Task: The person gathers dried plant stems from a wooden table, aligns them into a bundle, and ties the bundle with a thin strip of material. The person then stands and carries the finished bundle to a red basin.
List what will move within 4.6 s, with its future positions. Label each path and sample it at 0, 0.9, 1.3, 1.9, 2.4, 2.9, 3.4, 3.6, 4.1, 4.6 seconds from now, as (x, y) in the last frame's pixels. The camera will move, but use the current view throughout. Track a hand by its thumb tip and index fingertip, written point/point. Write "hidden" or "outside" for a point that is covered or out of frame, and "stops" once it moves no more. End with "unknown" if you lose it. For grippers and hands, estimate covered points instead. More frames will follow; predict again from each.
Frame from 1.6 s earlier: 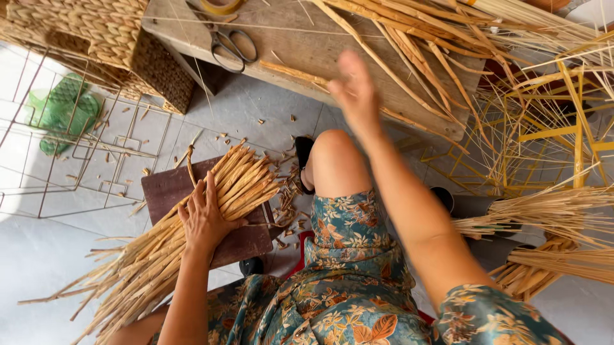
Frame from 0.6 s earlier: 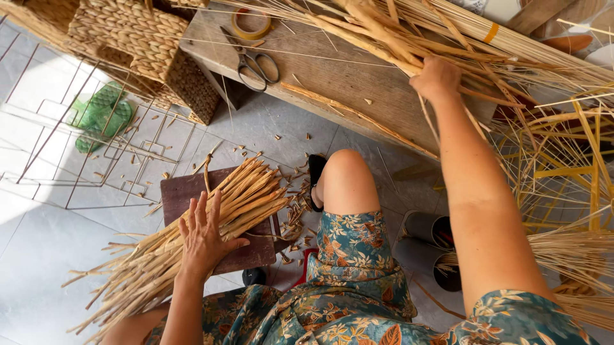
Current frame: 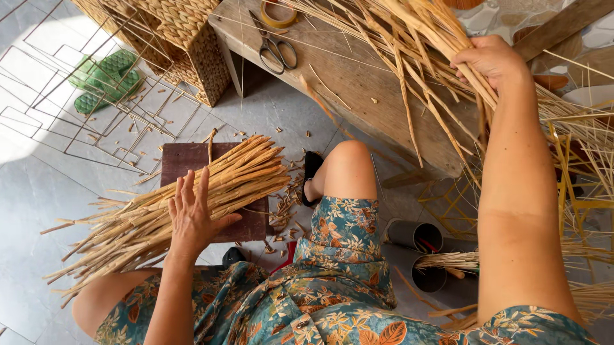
small bunch of dried stems: (456, 48) (282, 188) (311, 207) (280, 213) (295, 210) (306, 215) (292, 219) (266, 214) (162, 193) (185, 196)
left hand: (240, 218)/(204, 170) (302, 179)/(294, 150) (336, 217)/(333, 199) (300, 200)/(310, 188) (318, 200)/(326, 193) (329, 213)/(334, 184) (317, 202)/(325, 190) (307, 204)/(313, 187) (69, 258)/(65, 230) (254, 224)/(232, 153)
right hand: (455, 53)/(453, 50) (333, 188)/(320, 173) (275, 134)/(239, 124) (295, 167)/(285, 143) (294, 177)/(279, 157) (294, 144)/(295, 127) (280, 183)/(231, 167) (295, 154)/(274, 144) (287, 161)/(284, 144) (281, 180)/(256, 154)

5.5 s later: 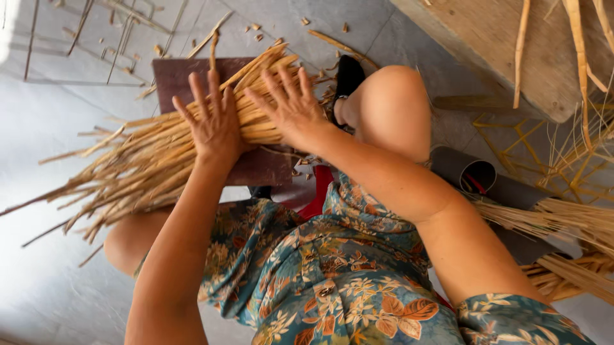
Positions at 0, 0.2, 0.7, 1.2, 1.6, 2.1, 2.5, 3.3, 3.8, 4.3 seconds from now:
single long dried stem: (345, 48) (345, 48) (345, 48) (348, 34) (426, 35) (422, 158) (353, 228) (422, 201) (430, 206) (380, 144)
small bunch of dried stems: hidden hidden hidden hidden hidden hidden outside outside (500, 38) (386, 107)
left hand: (237, 126)/(227, 78) (243, 146)/(218, 98) (235, 156)/(211, 118) (234, 171)/(208, 129) (239, 156)/(210, 105) (249, 150)/(219, 73) (291, 134)/(302, 112) (341, 105)/(363, 104) (372, 83)/(400, 71) (359, 68)/(381, 53)
right hand: (288, 134)/(244, 85) (275, 133)/(257, 60) (334, 86)/(343, 70) (329, 71)/(337, 55) (388, 98)/(377, 92) (381, 128)/(365, 123) (303, 160)/(290, 149) outside (474, 69)/(468, 62) (396, 193)/(403, 184)

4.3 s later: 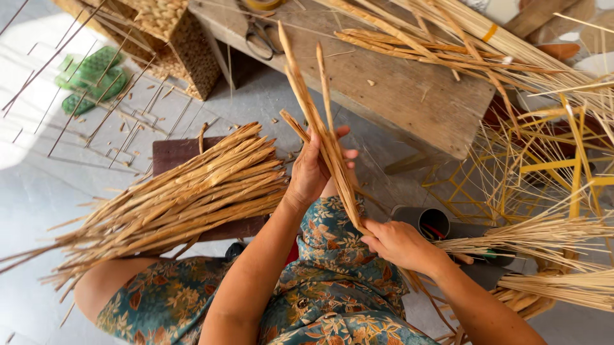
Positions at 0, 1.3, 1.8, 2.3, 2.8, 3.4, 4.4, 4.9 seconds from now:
single long dried stem: (302, 132) (274, 153) (273, 181) (281, 196) (271, 194) (270, 202) (296, 202) (299, 207)
small bunch of dried stems: (328, 149) (296, 215) (301, 231) (299, 243) (300, 234) (300, 239) (319, 233) (318, 237)
left hand: (311, 134)/(327, 126) (294, 153)/(306, 121) (300, 172)/(311, 166) (302, 191)/(317, 175) (292, 187)/(306, 170) (301, 201)/(319, 179) (328, 200)/(342, 187) (337, 211)/(350, 214)
right hand: (364, 241)/(369, 233) (274, 109)/(262, 105) (301, 166)/(297, 149) (309, 231)/(311, 214) (333, 246)/(336, 227) (331, 180)/(324, 177) (315, 187)/(311, 175) (293, 194)/(268, 165)

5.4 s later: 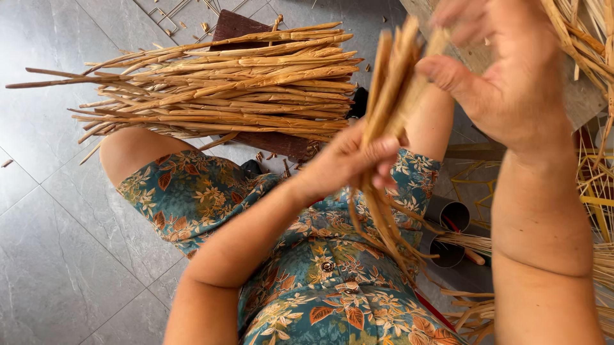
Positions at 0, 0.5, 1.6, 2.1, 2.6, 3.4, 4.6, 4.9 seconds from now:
small bunch of dried stems: (384, 134) (282, 40) (234, 73) hidden hidden hidden hidden hidden
small bunch of dried stems: (580, 43) (580, 43) (580, 43) (554, 26) (549, 25) (539, 48) (502, 56) (471, 92)
left hand: (393, 143)/(406, 149) (205, 107)/(217, 75) (259, 129)/(277, 73) (252, 142)/(249, 69) (329, 113)/(332, 78) (440, 84)/(443, 81) (429, 89)/(437, 84) (416, 103)/(425, 89)

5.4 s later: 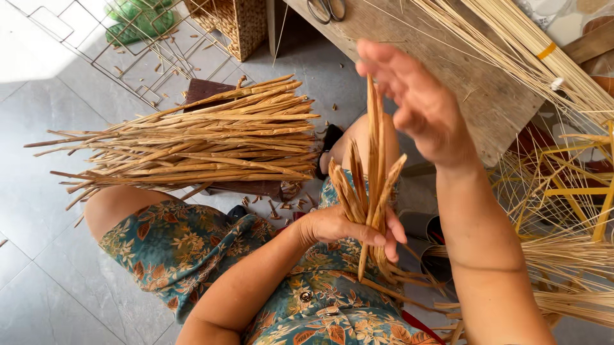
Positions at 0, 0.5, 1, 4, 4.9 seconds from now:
small bunch of dried stems: (372, 206) (345, 196) (335, 198) hidden (212, 127)
left hand: (384, 241)/(401, 236) (370, 200)/(391, 159) (371, 196)/(381, 177) unknown
right hand: (400, 122)/(375, 59) (332, 120)/(319, 113) (352, 157)/(359, 140) (287, 188)/(280, 188) (280, 172)/(281, 182)

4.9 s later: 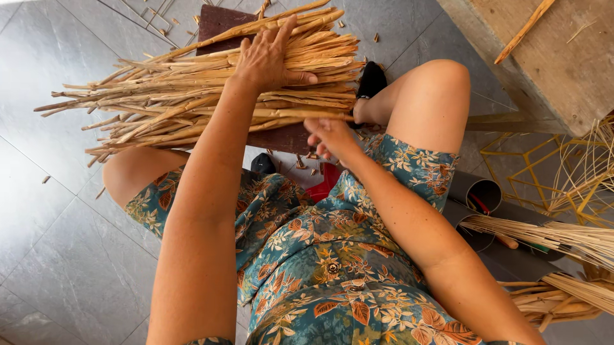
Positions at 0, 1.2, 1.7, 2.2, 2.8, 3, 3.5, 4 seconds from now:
large bundle of dried stems: (221, 88) (221, 88) (221, 88) (221, 88) (221, 88) (219, 92) (203, 83) (92, 251)
thin twisted tying strip: (263, 10) (311, 121) (310, 136) (291, 88) (302, 75) (300, 69) (293, 41) (403, 123)
left hand: (315, 93)/(293, 16) (301, 105)/(295, 30) (302, 97)/(289, 14) (306, 76)/(296, 24) (282, 42)/(274, 41) (279, 24)/(278, 30) (293, 4)/outside (372, 74)/(352, 69)
right hand: (307, 121)/(308, 130) (320, 131)/(326, 128) (317, 133)/(313, 129) (299, 79)/(295, 74) (299, 56)/(298, 56) (299, 57)/(300, 55) (296, 26)/(292, 18) (381, 99)/(373, 97)

